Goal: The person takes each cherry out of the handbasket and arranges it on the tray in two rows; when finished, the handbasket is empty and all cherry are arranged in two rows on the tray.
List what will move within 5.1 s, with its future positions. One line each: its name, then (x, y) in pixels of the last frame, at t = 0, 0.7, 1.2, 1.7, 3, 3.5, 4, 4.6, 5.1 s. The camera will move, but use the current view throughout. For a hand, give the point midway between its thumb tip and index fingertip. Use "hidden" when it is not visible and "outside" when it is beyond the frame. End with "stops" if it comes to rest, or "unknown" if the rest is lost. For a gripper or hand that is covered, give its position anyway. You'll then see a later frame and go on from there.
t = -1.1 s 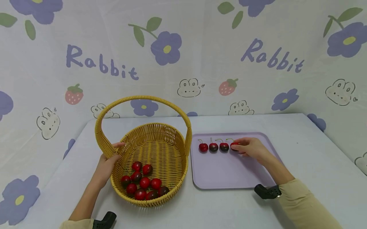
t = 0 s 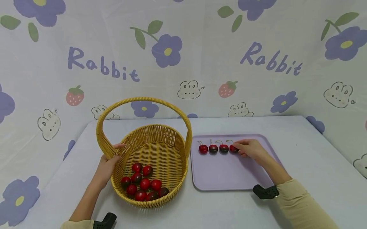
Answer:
right hand: (232, 142) (235, 132) (225, 139) (208, 150) (176, 158) (166, 160) (163, 164) (158, 172) (159, 179)

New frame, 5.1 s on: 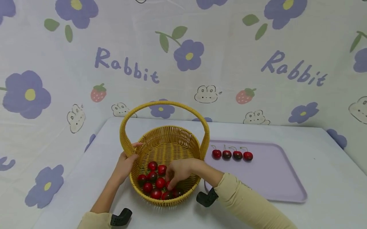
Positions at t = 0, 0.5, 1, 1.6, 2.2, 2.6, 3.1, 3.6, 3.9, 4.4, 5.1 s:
red cherry: (170, 186) (170, 173) (173, 161) (185, 159) (208, 155) (232, 141) (251, 133) (259, 143) (259, 149) (260, 155) (261, 157)
right hand: (173, 179) (173, 169) (175, 158) (187, 152) (207, 153) (232, 134) (248, 130) (256, 139) (256, 145) (254, 151) (257, 148)

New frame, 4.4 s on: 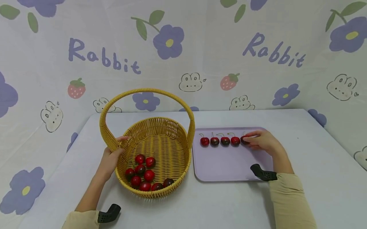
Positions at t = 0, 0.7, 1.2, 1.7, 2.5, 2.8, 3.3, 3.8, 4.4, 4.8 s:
red cherry: (168, 183) (168, 183) (168, 183) (168, 183) (168, 183) (168, 183) (168, 183) (168, 182) (164, 171) (165, 163)
right hand: (241, 137) (243, 134) (250, 130) (236, 118) (177, 154) (169, 158) (164, 171) (168, 178) (164, 166) (167, 159)

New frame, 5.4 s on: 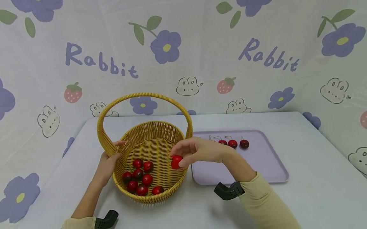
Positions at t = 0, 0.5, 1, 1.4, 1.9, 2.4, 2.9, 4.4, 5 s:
red cherry: (177, 162) (201, 158) (229, 153) (243, 150) (255, 148) (253, 146) (251, 145) stops
right hand: (179, 156) (202, 153) (228, 149) (240, 147) (251, 144) (249, 141) (247, 140) (248, 137) (250, 132)

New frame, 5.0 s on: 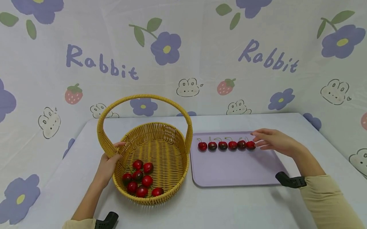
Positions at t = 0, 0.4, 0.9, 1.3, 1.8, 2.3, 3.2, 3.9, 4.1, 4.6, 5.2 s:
red cherry: (158, 191) (158, 191) (158, 191) (158, 191) (158, 191) (158, 191) (158, 191) (155, 185) (157, 177) (167, 169) (199, 163)
right hand: (250, 133) (239, 132) (223, 137) (206, 145) (185, 151) (167, 161) (156, 180) (156, 178) (159, 173) (169, 165) (199, 158)

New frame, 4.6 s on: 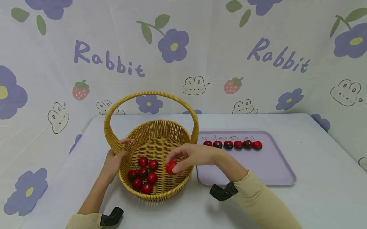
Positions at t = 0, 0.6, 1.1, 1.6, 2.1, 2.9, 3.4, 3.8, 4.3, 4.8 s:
red cherry: (172, 167) (204, 162) (229, 160) (246, 154) (259, 149) (269, 145) (267, 145) stops
right hand: (175, 163) (205, 157) (227, 155) (243, 151) (255, 144) (263, 139) (261, 139) (261, 140) (262, 139) (265, 137)

